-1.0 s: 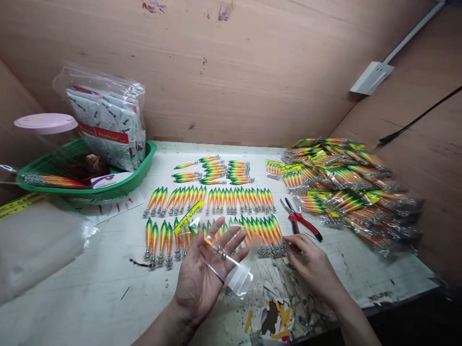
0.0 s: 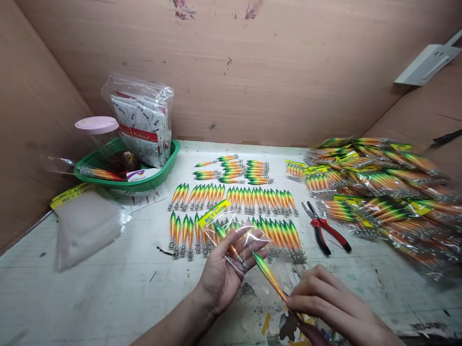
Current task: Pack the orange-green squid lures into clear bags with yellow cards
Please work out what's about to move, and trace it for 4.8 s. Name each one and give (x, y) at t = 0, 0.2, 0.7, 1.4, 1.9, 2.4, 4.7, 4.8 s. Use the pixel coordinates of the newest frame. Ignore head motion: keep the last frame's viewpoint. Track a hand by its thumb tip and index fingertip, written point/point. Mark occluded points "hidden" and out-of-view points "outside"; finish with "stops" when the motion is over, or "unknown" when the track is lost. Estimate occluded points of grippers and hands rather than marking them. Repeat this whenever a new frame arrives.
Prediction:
clear bag with yellow card: (232, 236) (226, 243) (243, 244) (237, 245) (237, 242) (237, 239) (237, 243) (239, 246)
orange-green squid lure: (269, 275) (264, 264) (258, 245) (239, 240) (242, 242) (245, 244) (241, 244) (242, 246)
orange-green squid lure: hidden hidden (295, 236) (295, 236) (304, 230) (300, 299) (247, 241) (248, 243)
left hand: (237, 230)/(251, 226) (233, 226)/(248, 223) (250, 238)/(270, 240) (237, 231)/(249, 226) unknown
right hand: (298, 318)/(287, 313) (293, 306)/(281, 304) (291, 291)/(270, 269) (313, 255)/(302, 246) (298, 256)/(301, 248) (326, 341)/(318, 337) unknown

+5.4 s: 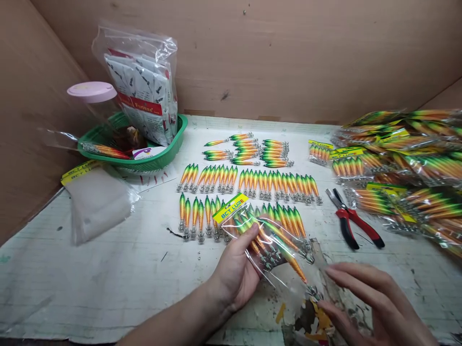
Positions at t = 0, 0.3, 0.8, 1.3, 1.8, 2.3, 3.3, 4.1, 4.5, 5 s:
clear bag with yellow card: (254, 236) (256, 234) (258, 234) (263, 236) (262, 236) (267, 241) (216, 176) (210, 163) stops
clear bag with yellow card: hidden hidden hidden hidden hidden hidden hidden (87, 200) (112, 194) (223, 188)
orange-green squid lure: (250, 241) (252, 241) (255, 244) (257, 246) (257, 245) (260, 249) hidden hidden hidden hidden
orange-green squid lure: (256, 237) (260, 237) (262, 238) (265, 238) (265, 239) (268, 243) hidden hidden hidden hidden
orange-green squid lure: (263, 234) (266, 233) (268, 234) (271, 233) (272, 236) (275, 240) hidden hidden hidden hidden
pair of orange-green squid lures: (286, 249) (286, 244) (280, 234) (286, 231) (286, 235) (288, 239) hidden hidden hidden hidden
pair of orange-green squid lures: hidden hidden hidden hidden hidden hidden hidden (303, 226) (301, 226) (313, 224)
left hand: (259, 224)/(269, 218) (264, 226)/(272, 220) (267, 230)/(284, 228) (270, 233)/(288, 230) (266, 229)/(287, 229) (275, 238)/(294, 238) (193, 197)/(213, 197) (63, 207)/(43, 215) (131, 234)/(123, 208) (224, 199)/(233, 197)
right hand: (324, 299)/(325, 273) (322, 304)/(318, 282) (314, 283)/(308, 270) (316, 275)/(324, 268) (323, 279)/(323, 270) (325, 282)/(325, 269) (224, 147)/(225, 156) (299, 218)/(298, 222) (313, 254)/(305, 239) (322, 247)/(313, 240)

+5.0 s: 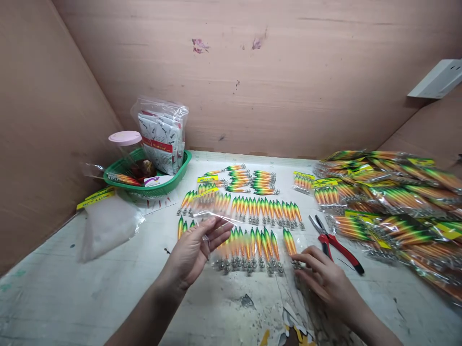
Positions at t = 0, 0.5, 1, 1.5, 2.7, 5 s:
clear bag with yellow card: (213, 211) (228, 222) (237, 235) (238, 229) (242, 223) hidden
pair of orange-green squid lures: (290, 245) (255, 261) (244, 246) (248, 245) (245, 237) hidden
left hand: (214, 220)/(221, 219) (233, 228)/(241, 228) (230, 231)/(248, 232) (241, 240)/(255, 237) (260, 274)/(245, 224) unknown
right hand: (299, 267)/(292, 261) (278, 304)/(263, 298) (268, 286)/(251, 272) (268, 276)/(253, 273) (270, 275)/(249, 260) unknown

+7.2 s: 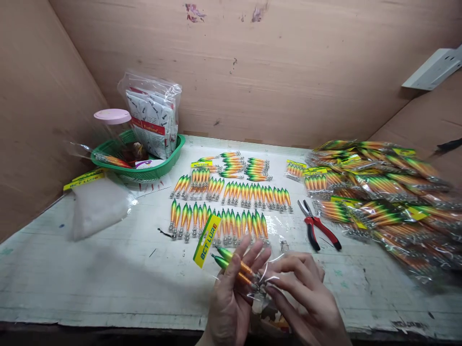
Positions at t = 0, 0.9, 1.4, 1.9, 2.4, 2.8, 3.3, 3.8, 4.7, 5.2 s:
clear bag with yellow card: (232, 259) (224, 219) (218, 215) (221, 221) (223, 223) (221, 221) (216, 215) (222, 221) (223, 191) (223, 174)
pair of orange-green squid lures: (235, 265) (221, 218) (215, 216) (218, 224) (218, 225) (217, 224) (212, 217) (217, 224) (220, 195) hidden
pair of orange-green squid lures: hidden (267, 224) (280, 221) (257, 221) (232, 221) (229, 217) (222, 209) (227, 218) (227, 191) hidden
orange-green squid lure: hidden (256, 223) (256, 223) (256, 223) (256, 223) (256, 223) (258, 224) (254, 239) (233, 187) hidden
left hand: (235, 253)/(246, 239) (223, 202)/(230, 200) (218, 206)/(225, 202) (224, 211)/(232, 208) (224, 213)/(236, 215) (218, 209)/(230, 206) (213, 202)/(221, 197) (222, 211)/(229, 205) (215, 186)/(230, 190) (107, 197)/(73, 205)
right hand: (276, 288)/(266, 279) (268, 241)/(264, 242) (289, 248)/(284, 240) unknown

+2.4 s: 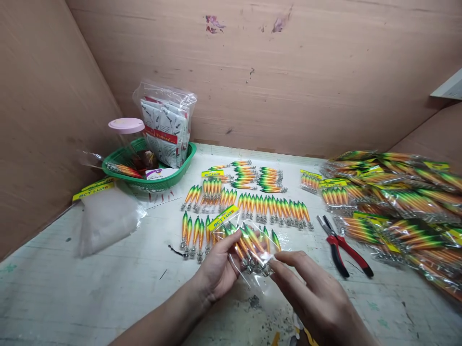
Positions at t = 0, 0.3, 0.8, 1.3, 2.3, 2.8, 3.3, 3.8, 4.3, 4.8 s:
clear bag with yellow card: (242, 244) (241, 242) (234, 234) (240, 241) (244, 210) (238, 187) stops
clear bag with yellow card: hidden hidden hidden hidden hidden (103, 212) (53, 220) (215, 192) (216, 217) (224, 228)
pair of orange-green squid lures: (235, 245) (235, 245) (229, 236) (234, 244) (238, 212) hidden hidden hidden hidden hidden
pair of orange-green squid lures: (253, 244) (248, 238) (240, 227) (245, 238) (247, 208) hidden hidden hidden hidden hidden
orange-green squid lure: (277, 243) (277, 243) (278, 244) (285, 270) (254, 205) hidden hidden hidden hidden hidden
orange-green squid lure: hidden hidden hidden hidden hidden (267, 244) (267, 242) (265, 241) (277, 244) (259, 270)
orange-green squid lure: hidden hidden hidden hidden hidden (261, 244) (261, 244) (259, 241) (273, 247) (252, 275)
left hand: (242, 232)/(255, 234) (237, 228)/(248, 223) (231, 220)/(237, 212) (241, 230)/(246, 221) (234, 203)/(249, 206) (116, 210)/(81, 219) (71, 217)/(66, 212) (224, 212)/(220, 207) (228, 218)/(222, 213) (234, 223)/(229, 217)
right hand: (287, 278)/(268, 266) (299, 267)/(294, 265) (292, 268)/(286, 269) (301, 309)/(291, 301) (274, 210)/(268, 212) (248, 191)/(249, 193) (274, 264)/(268, 261) (270, 265)/(262, 262) (287, 269)/(278, 265) (286, 311)/(268, 312)

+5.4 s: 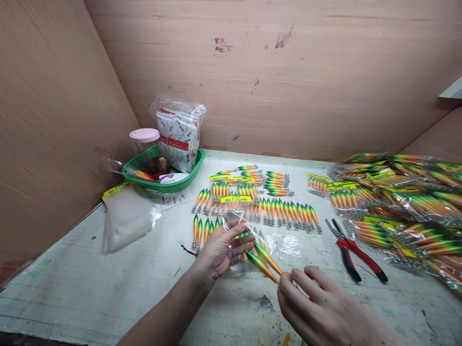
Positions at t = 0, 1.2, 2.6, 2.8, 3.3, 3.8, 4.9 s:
clear bag with yellow card: (240, 227) (245, 223) (238, 228) (242, 233) (247, 232) (245, 228) (252, 237)
orange-green squid lure: (268, 259) (259, 230) (235, 232) (237, 233) (240, 235) (240, 236) (248, 240)
orange-green squid lure: (262, 267) (298, 324) (294, 331) (283, 294) (283, 300) (285, 274) (254, 237)
left hand: (247, 226)/(242, 224) (248, 223)/(256, 219) (239, 221)/(252, 221) (240, 222)/(256, 223) (245, 225)/(260, 226) (248, 226)/(259, 225) (244, 224)/(256, 220)
right hand: (296, 300)/(287, 306) (274, 250)/(266, 255) (313, 325)/(290, 305) (310, 312)/(298, 300) outside/(296, 322) (316, 317)/(305, 319) (279, 259)/(271, 247)

